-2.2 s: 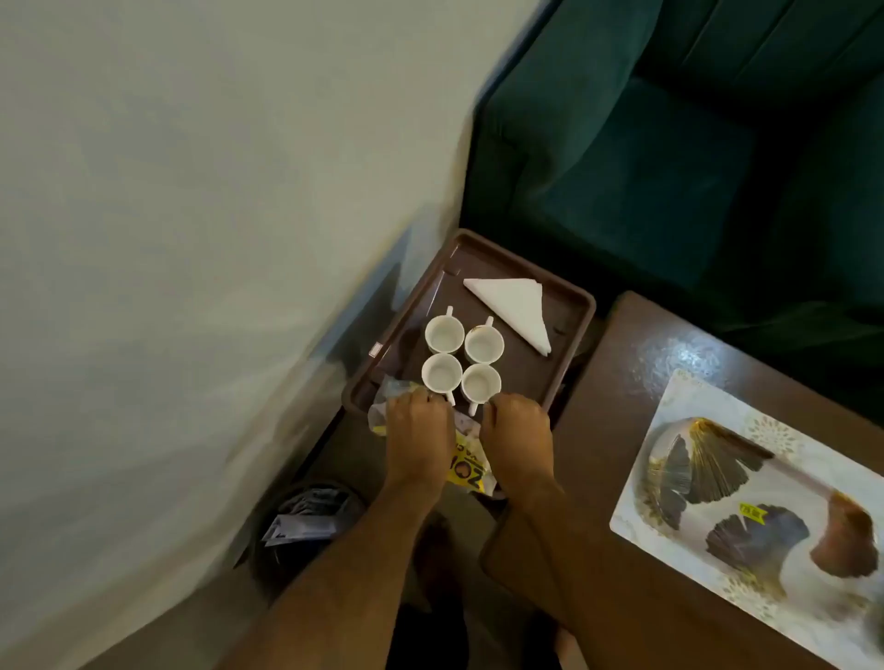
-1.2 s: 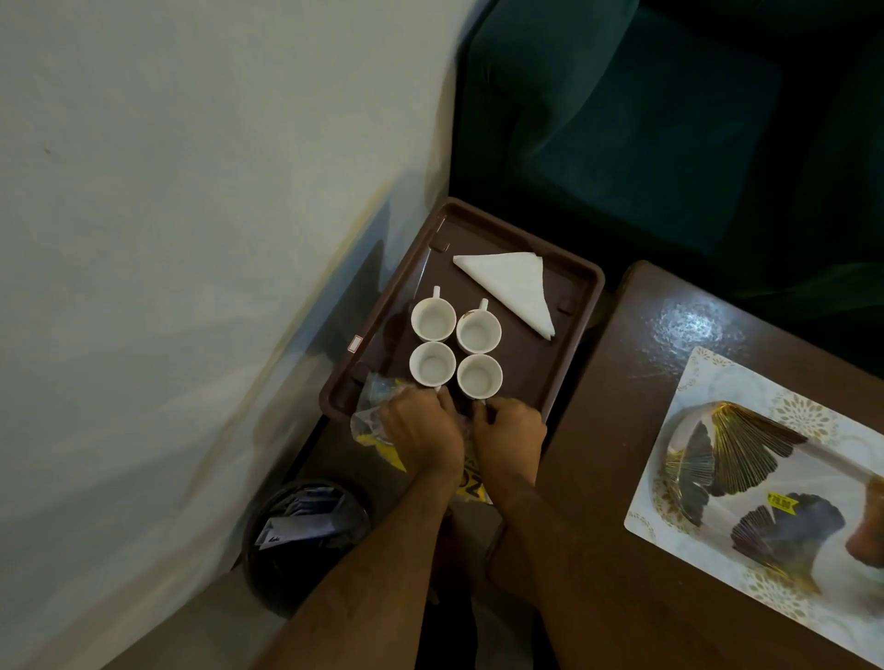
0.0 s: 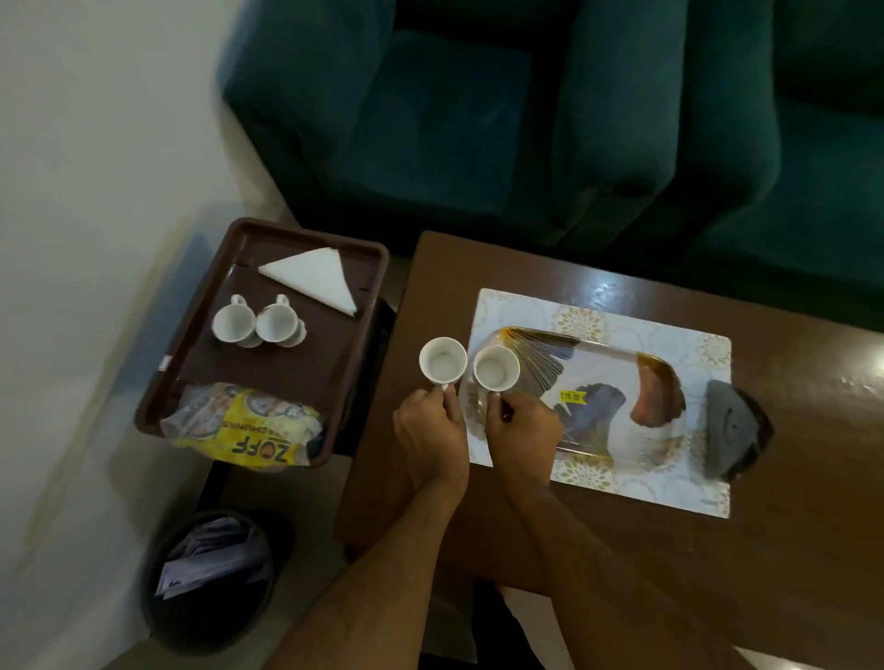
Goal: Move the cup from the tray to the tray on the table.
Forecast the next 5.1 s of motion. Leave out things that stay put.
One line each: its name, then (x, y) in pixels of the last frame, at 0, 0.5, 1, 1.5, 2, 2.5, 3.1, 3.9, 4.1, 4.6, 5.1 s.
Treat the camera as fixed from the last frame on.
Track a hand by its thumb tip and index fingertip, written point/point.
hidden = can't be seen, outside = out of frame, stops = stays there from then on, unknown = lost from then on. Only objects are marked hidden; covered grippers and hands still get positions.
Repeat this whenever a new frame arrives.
white cup: (442, 361) (547, 390) (563, 404) (559, 411) stops
white cup: (496, 369) (594, 403) (609, 414) stops
left hand: (445, 393)/(451, 415) (546, 419)/(547, 436) (561, 430)/(563, 446) (558, 437)/(557, 459) (558, 437)/(555, 457) (565, 433)/(546, 438) (460, 387)/(432, 352) (260, 334)/(243, 300) (241, 350)/(242, 306) (233, 358)/(225, 304) (239, 338)/(235, 341)
right hand: (497, 397)/(497, 418) (589, 432)/(586, 447) (607, 440)/(606, 458) (604, 445)/(603, 461) (601, 447)/(601, 462) (602, 442)/(628, 442) (504, 380)/(551, 350) (280, 337)/(294, 286) (291, 343)/(280, 294) (291, 336)/(301, 304) (308, 341)/(317, 333)

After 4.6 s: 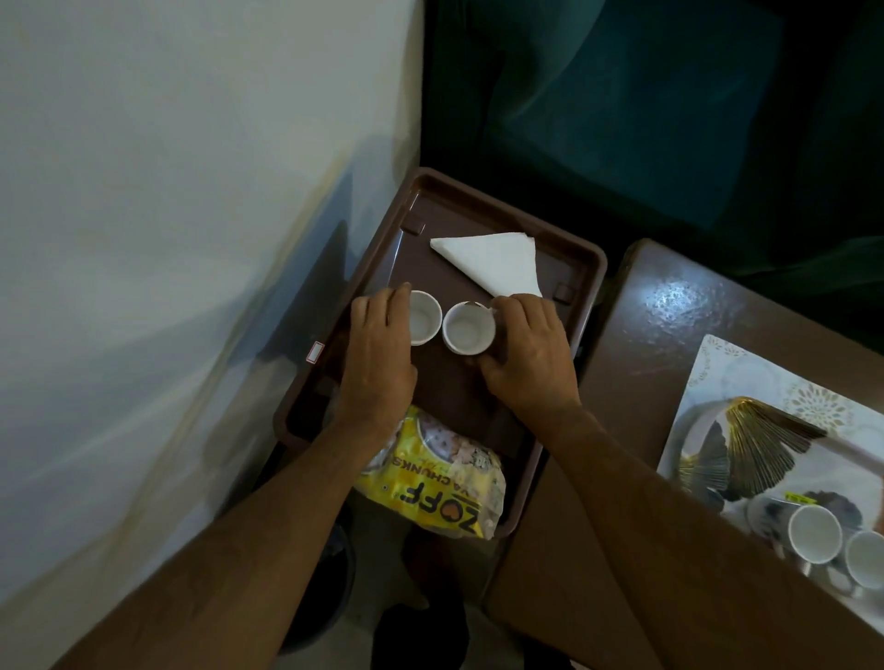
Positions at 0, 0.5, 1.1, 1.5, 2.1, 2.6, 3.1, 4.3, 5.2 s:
white cup: (420, 316) (429, 316) (445, 314) (522, 310) (778, 389) (840, 436) (815, 462) (840, 471) (846, 467)
white cup: (468, 327) (481, 331) (496, 324) (572, 324) (802, 403) (867, 457) (848, 476) (879, 485) (878, 488)
left hand: (398, 363)/(404, 290) (417, 342)/(409, 344) (438, 341)/(435, 370) (511, 342)/(507, 377) (772, 423)/(754, 431) (822, 456)/(795, 465) (775, 454)/(774, 470) (864, 496)/(829, 442) (851, 502)/(851, 423)
right hand: (477, 352)/(497, 311) (495, 362)/(511, 354) (512, 355)/(511, 357) (592, 361)/(589, 364) (821, 441)/(820, 439) outside (881, 504)/(883, 504) (861, 490)/outside (859, 501)/outside

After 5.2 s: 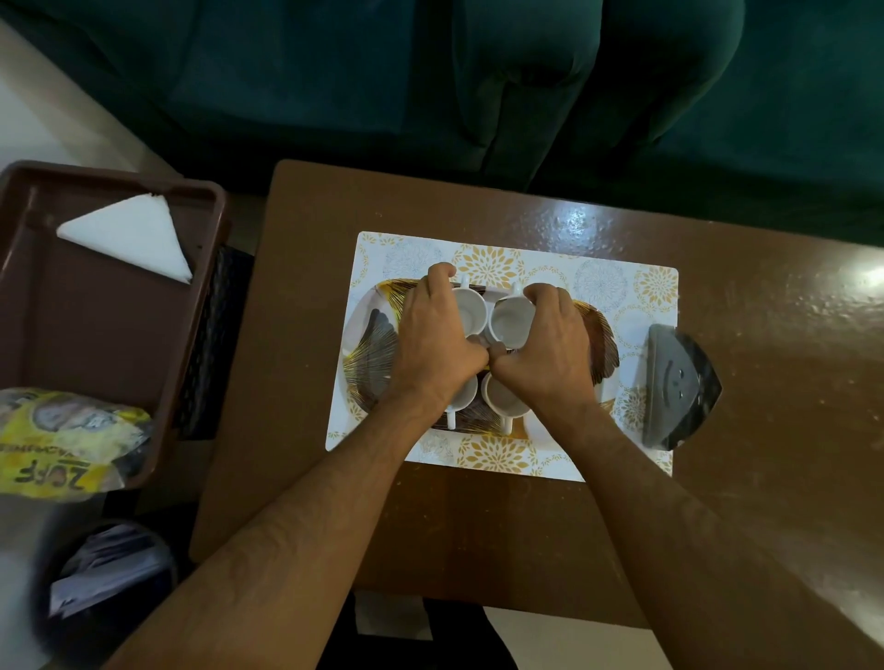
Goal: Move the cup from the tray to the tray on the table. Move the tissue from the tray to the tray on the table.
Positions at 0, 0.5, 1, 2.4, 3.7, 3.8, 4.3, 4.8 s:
folded white tissue: (134, 233) (134, 233) (134, 233) (134, 233) (136, 239) (143, 242) (164, 258) (232, 276)
left hand: (481, 344)/(451, 268) (482, 341)/(451, 273) (481, 339)/(450, 272) (122, 275)/(96, 244) (113, 263)/(115, 241) (118, 258)/(122, 240) (125, 249)/(138, 246) (195, 258)/(172, 234)
right hand: (491, 341)/(527, 294) (493, 342)/(528, 300) (489, 343)/(530, 295) (148, 246)/(169, 214) (115, 227)/(165, 206) (136, 235)/(170, 200) (146, 240)/(157, 212) (225, 263)/(223, 215)

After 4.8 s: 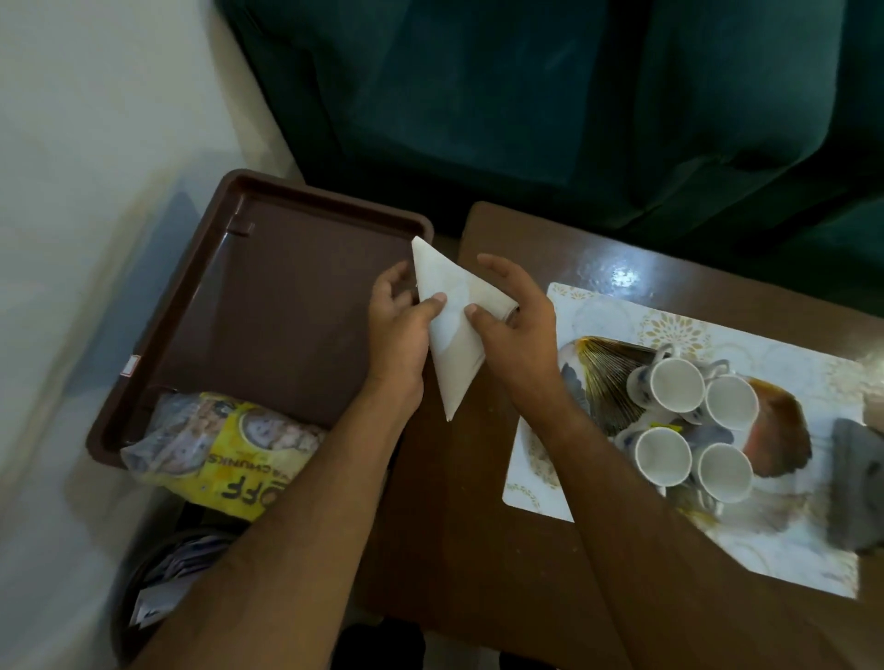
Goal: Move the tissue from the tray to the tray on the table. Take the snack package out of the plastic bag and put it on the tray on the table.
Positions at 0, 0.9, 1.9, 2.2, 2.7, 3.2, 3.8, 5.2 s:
folded white tissue: (454, 315) (796, 402) outside outside outside outside outside hidden
clear plastic zip bag: (224, 452) (224, 452) hidden hidden hidden hidden hidden (251, 464)
yellow snack package: (242, 456) (242, 456) hidden hidden hidden hidden hidden (260, 482)
left hand: (442, 297)/(415, 267) (778, 423)/(805, 379) outside outside outside outside outside (252, 396)/(276, 357)
right hand: (476, 306)/(484, 260) (818, 422)/(852, 384) outside outside outside outside outside (212, 483)/(236, 399)

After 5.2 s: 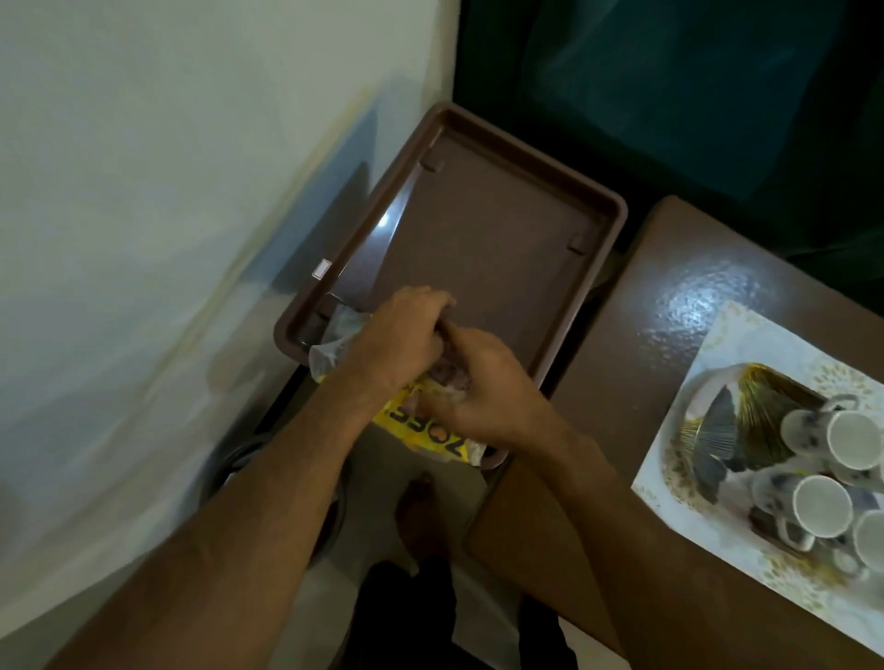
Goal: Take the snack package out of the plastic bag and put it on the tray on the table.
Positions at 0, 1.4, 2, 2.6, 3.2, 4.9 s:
clear plastic zip bag: (406, 394) (441, 301) (439, 285) (463, 263) (462, 264) (440, 278)
yellow snack package: (418, 413) (451, 282) (442, 271) (469, 253) (475, 249) (482, 263)
left hand: (425, 329)/(449, 299) (430, 313)/(371, 300) (427, 320)/(361, 296) (428, 296)/(416, 289) (434, 346)/(419, 308) (401, 314)/(423, 302)
right hand: (403, 402)/(422, 329) (478, 322)/(505, 270) (441, 309)/(467, 282) (437, 336)/(439, 312) (456, 330)/(457, 329) (519, 217)/(520, 237)

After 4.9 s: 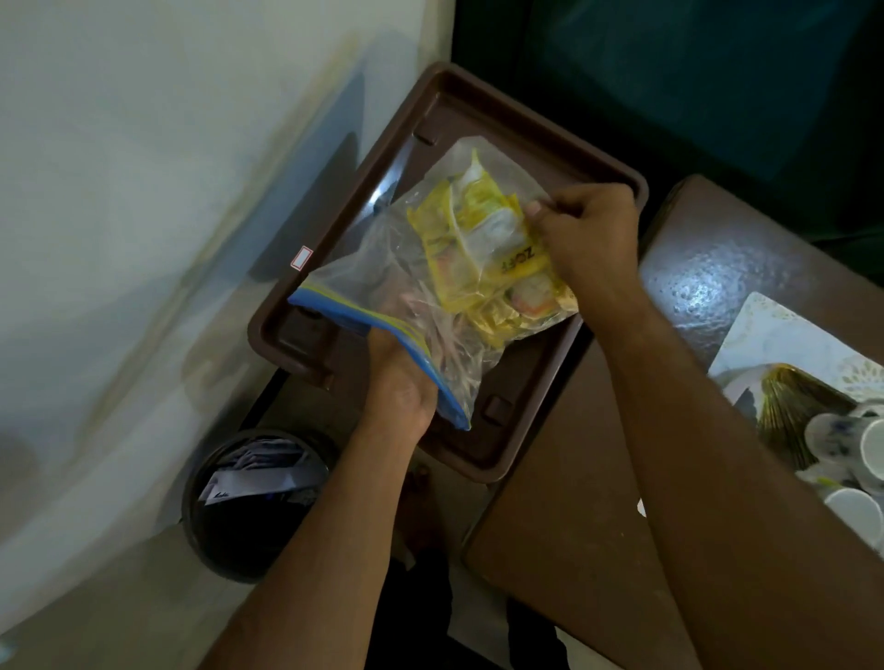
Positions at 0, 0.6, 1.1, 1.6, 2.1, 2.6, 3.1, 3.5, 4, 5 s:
clear plastic zip bag: (439, 269) (482, 253) (505, 269) (562, 232) (610, 173) (509, 220) (563, 223) (525, 320) (509, 308) (510, 300)
yellow snack package: (488, 256) (499, 265) (509, 274) (441, 277) (441, 281) (474, 323) stops
right hand: (529, 201)/(530, 223) (598, 183)/(592, 145) (581, 222)/(588, 234) (702, 208)/(674, 187) (737, 193)/(710, 155) (602, 250)/(563, 209) (639, 255)/(680, 176) (634, 297)/(654, 267) (558, 369)/(586, 245) (583, 272)/(565, 248)

